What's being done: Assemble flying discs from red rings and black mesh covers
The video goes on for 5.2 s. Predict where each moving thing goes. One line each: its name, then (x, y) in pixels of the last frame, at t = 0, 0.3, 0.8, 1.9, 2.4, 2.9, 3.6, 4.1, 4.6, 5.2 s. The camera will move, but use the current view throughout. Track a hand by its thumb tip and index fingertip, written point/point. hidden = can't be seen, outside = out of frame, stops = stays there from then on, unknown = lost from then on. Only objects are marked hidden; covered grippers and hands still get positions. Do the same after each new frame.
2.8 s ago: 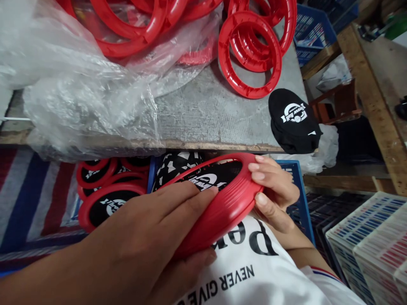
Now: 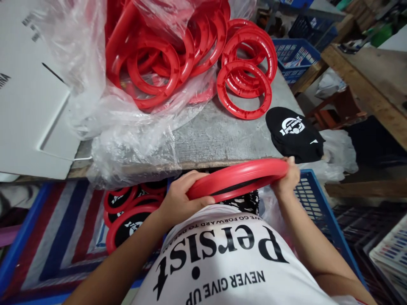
red flying disc with black mesh: (238, 180) (217, 186) (218, 186) (218, 183) (201, 195) (210, 188) (226, 185) (187, 206) (196, 192) (205, 185)
left hand: (215, 197)/(212, 179) (208, 200)/(205, 188) (213, 200)/(213, 182) (199, 197)/(196, 178) (199, 207)/(197, 192) (205, 199)/(207, 181) (216, 199)/(216, 180) (195, 211)/(196, 198) (197, 198)/(199, 187) (182, 206)/(179, 194)
right hand: (290, 158)/(276, 170) (253, 168)/(242, 163) (235, 166)/(239, 175) (264, 148)/(252, 164) (216, 181)/(217, 175) (223, 164)/(229, 175) (257, 159)/(247, 170) (194, 199)/(209, 189) (197, 177)/(204, 179) (251, 147)/(241, 156)

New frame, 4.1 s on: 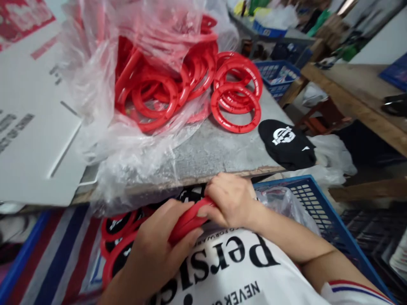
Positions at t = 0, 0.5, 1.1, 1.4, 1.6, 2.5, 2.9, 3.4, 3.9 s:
red flying disc with black mesh: (191, 220) (199, 206) (207, 198) (202, 201) (202, 197) (245, 167) (185, 178) (198, 176) (176, 172)
left hand: (198, 225)/(199, 212) (200, 212)/(201, 201) (187, 221)/(183, 209) (194, 217)/(190, 203) (193, 203)/(189, 191) (105, 206)/(146, 185) (124, 203)/(143, 182) (143, 217)/(157, 199) (128, 223)/(133, 191)
right hand: (197, 213)/(211, 202) (199, 192)/(206, 193) (247, 159)/(239, 168) (223, 175)/(220, 182) (217, 165)/(222, 178) (272, 183)/(271, 157) (229, 176)/(232, 152) unknown

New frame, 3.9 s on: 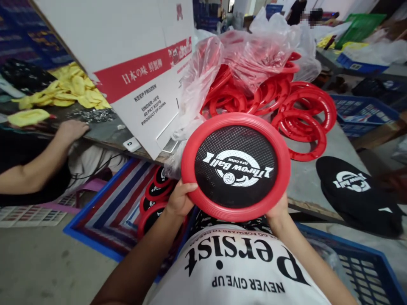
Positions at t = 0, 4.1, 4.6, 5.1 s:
red flying disc with black mesh: (235, 166) hidden hidden (225, 177)
red flying disc with black mesh: (160, 225) (166, 224) (150, 208) (149, 211)
left hand: (199, 184)/(203, 166) (149, 223)/(146, 219) (141, 239)/(149, 226) (144, 238)/(154, 227)

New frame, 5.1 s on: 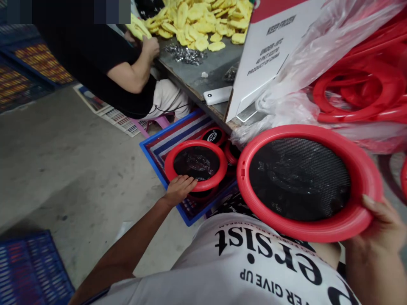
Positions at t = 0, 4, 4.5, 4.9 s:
red plastic ring: hidden (359, 180) (359, 180) (370, 192)
right hand: (358, 200)/(372, 190) outside unknown

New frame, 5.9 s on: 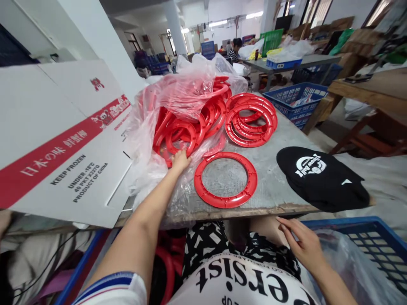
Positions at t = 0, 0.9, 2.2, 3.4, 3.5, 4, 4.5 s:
red plastic ring: (225, 180) (226, 180) (225, 179) (231, 184) (229, 181) (229, 181) (235, 188)
black mesh cover with white logo: (318, 175) (313, 171) (231, 187) (242, 218) (239, 221) (241, 224) (235, 184)
left hand: (191, 156)/(185, 149) (227, 207)/(229, 193) (224, 179)/(232, 180) (212, 200)/(219, 188) (211, 202)/(222, 188) (228, 217)/(226, 218) (226, 164)/(229, 158)
right hand: (285, 229)/(277, 221) (306, 166)/(306, 167) (270, 170)/(267, 172) (234, 203)/(240, 209) (228, 208)/(234, 214) (242, 198)/(241, 204) (235, 163)/(233, 164)

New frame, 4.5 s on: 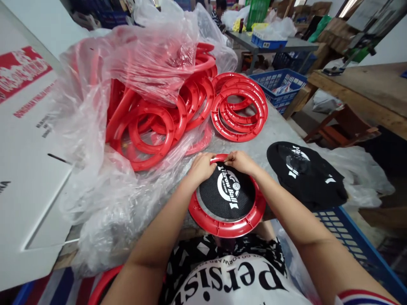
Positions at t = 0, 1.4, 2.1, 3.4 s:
left hand: (216, 166)/(220, 158) (214, 160)/(215, 162) stops
right hand: (226, 163)/(224, 164) (222, 159)/(222, 162) (221, 158)/(222, 159) (237, 187)/(234, 186)

